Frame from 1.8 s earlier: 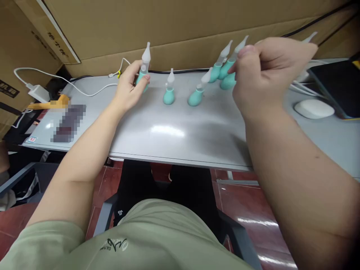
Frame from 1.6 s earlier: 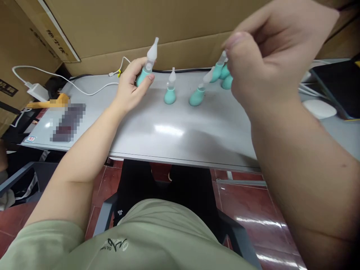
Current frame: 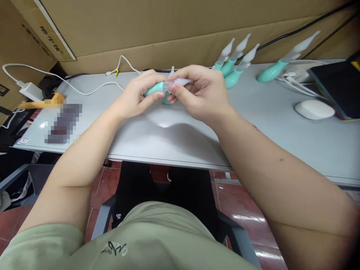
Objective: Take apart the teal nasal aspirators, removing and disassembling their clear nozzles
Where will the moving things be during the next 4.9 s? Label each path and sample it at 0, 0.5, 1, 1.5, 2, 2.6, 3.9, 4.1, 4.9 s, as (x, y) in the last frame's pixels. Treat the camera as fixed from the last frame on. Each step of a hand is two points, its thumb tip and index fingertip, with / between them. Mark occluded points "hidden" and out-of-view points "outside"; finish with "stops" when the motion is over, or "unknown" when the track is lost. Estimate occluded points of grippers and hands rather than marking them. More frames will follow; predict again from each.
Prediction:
teal aspirator bulb: (155, 89) (154, 91) (153, 93) (144, 80) (147, 90) (147, 105) stops
translucent pointed nozzle tip: (181, 83) (182, 84) (183, 85) (197, 75) (180, 91) (173, 93) (162, 96) (160, 95) (147, 128)
clear nozzle connector: (167, 86) (168, 89) (168, 91) (177, 80) (164, 98) (160, 100) (155, 97) (155, 96) (150, 94)
left hand: (166, 94)/(170, 88) (167, 97)/(167, 94) (167, 100)/(165, 97) (153, 86)/(154, 79) (154, 89)/(149, 81) (157, 90)/(150, 78) (159, 105)/(157, 100) (160, 103)/(155, 97) (158, 105)/(149, 93)
right hand: (160, 87)/(168, 87) (164, 87)/(168, 89) (160, 91)/(167, 91) (178, 74)/(179, 80) (158, 96)/(169, 94) (156, 102)/(162, 95) (156, 96)/(158, 94) (157, 94)/(160, 90) (147, 131)/(148, 128)

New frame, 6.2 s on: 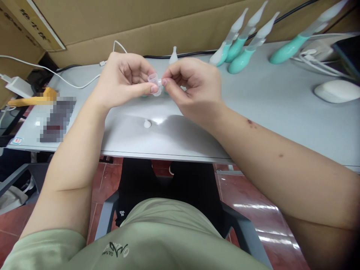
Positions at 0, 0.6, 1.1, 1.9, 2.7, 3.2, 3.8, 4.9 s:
left hand: (165, 94)/(154, 83) (163, 97)/(159, 88) (168, 97)/(158, 84) (163, 95)/(157, 79) (162, 90)/(158, 75) (164, 94)/(159, 77) (166, 91)/(160, 77) (172, 88)/(159, 78)
right hand: (154, 82)/(163, 87) (159, 86)/(164, 87) (161, 87)/(168, 86) (150, 81)/(163, 86) (162, 80)/(165, 86) (161, 80)/(167, 84) (157, 79)/(166, 79) (158, 78)/(166, 83)

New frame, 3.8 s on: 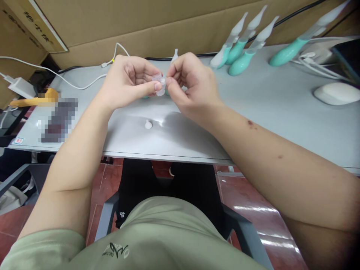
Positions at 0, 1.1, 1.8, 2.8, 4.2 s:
left hand: (168, 93)/(162, 79) (174, 89)/(161, 79) (176, 92)/(163, 82) (172, 89)/(164, 79) (171, 94)/(161, 82)
right hand: (159, 81)/(168, 81) (160, 80)/(168, 84) (160, 83)/(169, 83) (157, 78)/(167, 86) (159, 81)/(162, 87)

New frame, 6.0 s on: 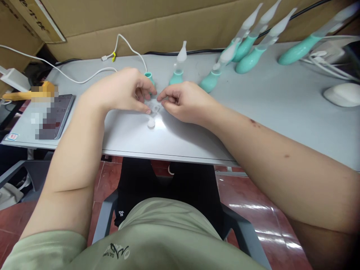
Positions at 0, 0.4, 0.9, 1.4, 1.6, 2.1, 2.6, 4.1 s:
translucent pointed nozzle tip: (151, 123) (151, 123) (156, 112) (166, 77) (166, 78) (166, 77) (166, 75) (161, 70)
left hand: (148, 111)/(152, 101) (156, 118)/(157, 107) (158, 114)/(155, 113) (170, 87)/(151, 89) (181, 92)/(161, 81) (170, 90)/(169, 82) (177, 87)/(167, 83) (173, 81)/(162, 78)
right hand: (165, 104)/(159, 105) (171, 105)/(161, 103) (165, 97)/(166, 99) (161, 81)/(170, 78) (162, 82)/(167, 80) (165, 79)/(165, 80) (161, 78)/(166, 74) (165, 76)/(177, 78)

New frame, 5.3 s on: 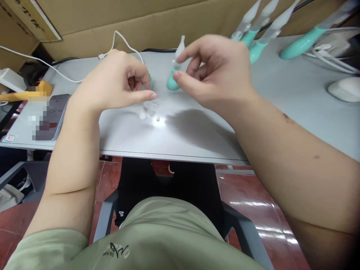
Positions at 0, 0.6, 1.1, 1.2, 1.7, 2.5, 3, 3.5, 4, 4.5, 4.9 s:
teal aspirator bulb: (173, 82) (173, 82) (171, 77) (172, 78) (162, 86) (163, 82) (163, 83) (165, 90) (155, 80) (173, 73) (175, 81)
translucent pointed nozzle tip: (181, 47) (181, 47) (186, 42) (194, 35) (194, 48) (202, 83) (205, 85) (208, 90) (237, 67) (238, 54) (221, 66)
clear nozzle connector: (177, 63) (177, 63) (177, 60) (180, 57) (174, 67) (184, 84) (185, 87) (187, 93) (207, 85) (206, 67) (194, 81)
left hand: (157, 100)/(145, 96) (168, 91)/(155, 94) (169, 85)/(159, 80) (170, 83)/(162, 68) (180, 82)/(175, 81) (180, 92)/(177, 84) (183, 95)/(179, 86) (184, 104)/(181, 92) (170, 96)/(175, 82) (187, 80)/(177, 63) (172, 85)/(174, 76)
right hand: (168, 79)/(176, 68) (159, 66)/(175, 45) (160, 53)/(178, 58) (171, 49)/(181, 51) (167, 63)/(182, 65) (177, 97)/(192, 84) (181, 102)/(196, 87) (184, 111)/(196, 90) (201, 89)/(208, 79) (196, 68)/(213, 62) (190, 83)/(199, 77)

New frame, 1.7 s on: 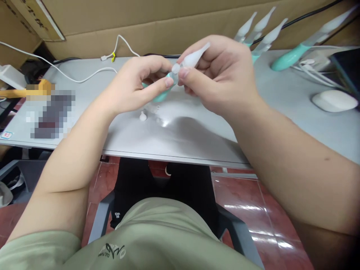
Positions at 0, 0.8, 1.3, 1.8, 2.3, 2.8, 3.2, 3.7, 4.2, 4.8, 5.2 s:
teal aspirator bulb: (163, 90) (164, 86) (165, 87) (166, 93) (157, 84) (173, 78) (175, 86) (182, 92) stops
translucent pointed nozzle tip: (194, 57) (200, 89) (203, 91) (206, 95) (232, 76) (233, 65) (218, 75) (218, 74) (198, 83) (192, 87) (201, 77)
clear nozzle connector: (175, 73) (184, 89) (185, 91) (187, 97) (205, 91) (205, 74) (193, 86) (192, 85) (186, 93) (181, 91) (179, 83)
left hand: (180, 87)/(175, 86) (180, 96)/(177, 88) (183, 99)/(179, 90) (183, 107)/(180, 96) (171, 99)/(175, 86) (186, 85)/(177, 68) (172, 89)/(174, 81) (191, 72)/(196, 69) (187, 99)/(189, 89) (181, 98)/(185, 93) (190, 89)/(182, 85)
right hand: (170, 70)/(182, 72) (177, 101)/(191, 89) (180, 106)/(195, 92) (184, 114)/(195, 95) (200, 95)/(206, 85) (196, 75)/(211, 70) (190, 88)/(198, 83) (189, 97)/(204, 76) (188, 98)/(189, 82) (184, 92)/(187, 87) (186, 82)/(197, 79)

